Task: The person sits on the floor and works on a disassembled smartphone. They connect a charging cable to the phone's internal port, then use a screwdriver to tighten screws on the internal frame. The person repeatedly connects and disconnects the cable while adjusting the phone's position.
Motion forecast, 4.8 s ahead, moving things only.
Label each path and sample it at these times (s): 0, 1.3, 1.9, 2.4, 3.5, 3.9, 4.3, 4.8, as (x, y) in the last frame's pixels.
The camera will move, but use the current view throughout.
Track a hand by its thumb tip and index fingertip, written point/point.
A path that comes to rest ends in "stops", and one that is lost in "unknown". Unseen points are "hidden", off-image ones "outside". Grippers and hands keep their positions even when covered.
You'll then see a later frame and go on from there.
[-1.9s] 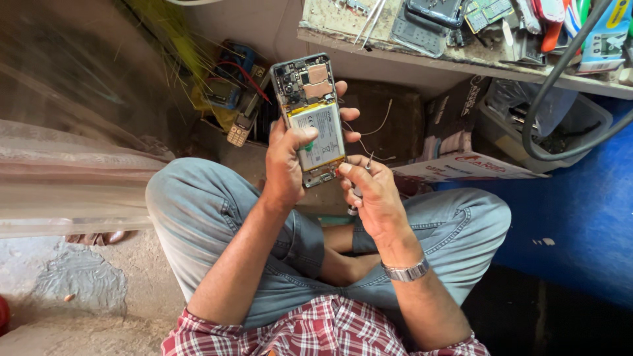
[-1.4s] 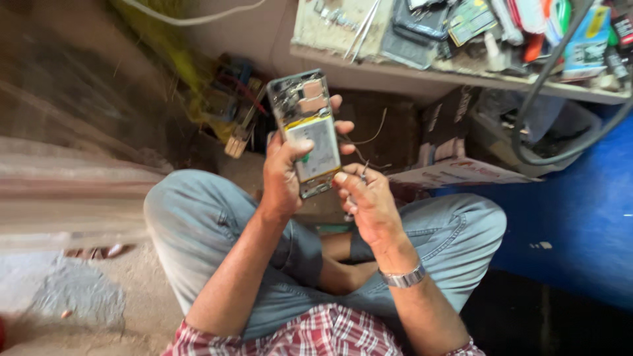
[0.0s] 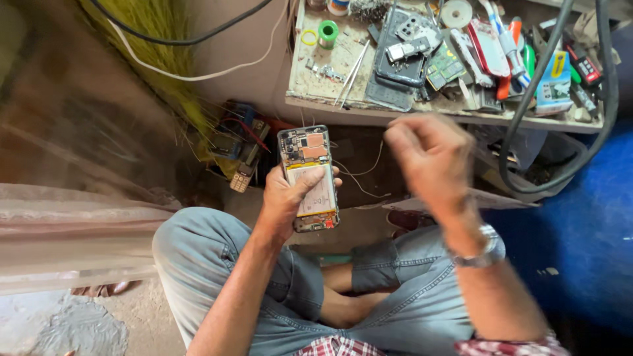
disassembled smartphone: (309, 178) (255, 153) (252, 153) (256, 155) (263, 154) (265, 156) (267, 161) (269, 169)
white charging cable: (358, 185) (358, 185) (358, 185) (358, 185) (342, 167) (341, 182) (349, 184) (350, 195)
left hand: (319, 170)/(322, 159) (256, 148)/(255, 127) (254, 153)/(253, 130) (258, 155)/(256, 133) (268, 155)/(268, 131) (271, 157)/(272, 134) (273, 163)/(274, 141) (273, 165)/(275, 147)
right hand: (397, 136)/(403, 129) (397, 176)/(394, 178) (368, 196)/(371, 194) (371, 194)/(375, 196) (379, 157)/(379, 156) (373, 173)/(376, 174) (367, 166)/(371, 164) (362, 167)/(366, 165)

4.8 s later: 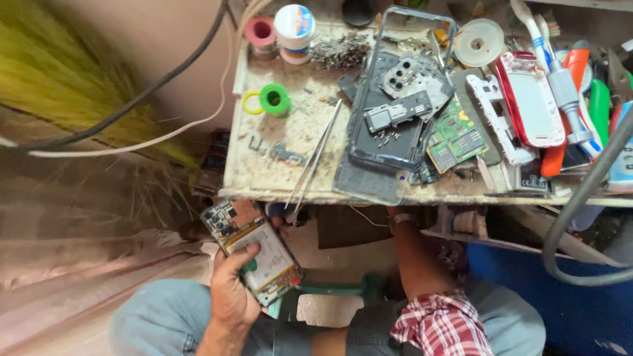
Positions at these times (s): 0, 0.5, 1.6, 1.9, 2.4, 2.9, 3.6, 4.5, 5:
disassembled smartphone: (251, 249) (242, 243) (234, 265) (234, 269) (230, 276) (232, 283) (290, 265) (302, 274) (302, 274)
white charging cable: (366, 218) (336, 223) (284, 347) (292, 320) (311, 336) (299, 331) outside outside outside
left hand: (254, 247)/(260, 216) (224, 233)/(247, 209) (216, 262)/(242, 230) (220, 264)/(247, 237) (225, 277)/(245, 242) (236, 277)/(250, 241) (257, 260)/(256, 246) (276, 267)/(273, 256) (274, 268)/(273, 256)
right hand: (382, 179)/(387, 176) (355, 213)/(356, 200) (285, 327)/(291, 308) (284, 329)/(293, 312) (285, 340)/(304, 306) (294, 331)/(288, 321) (327, 308)/(324, 286) (334, 315)/(330, 306) (335, 316)/(330, 310)

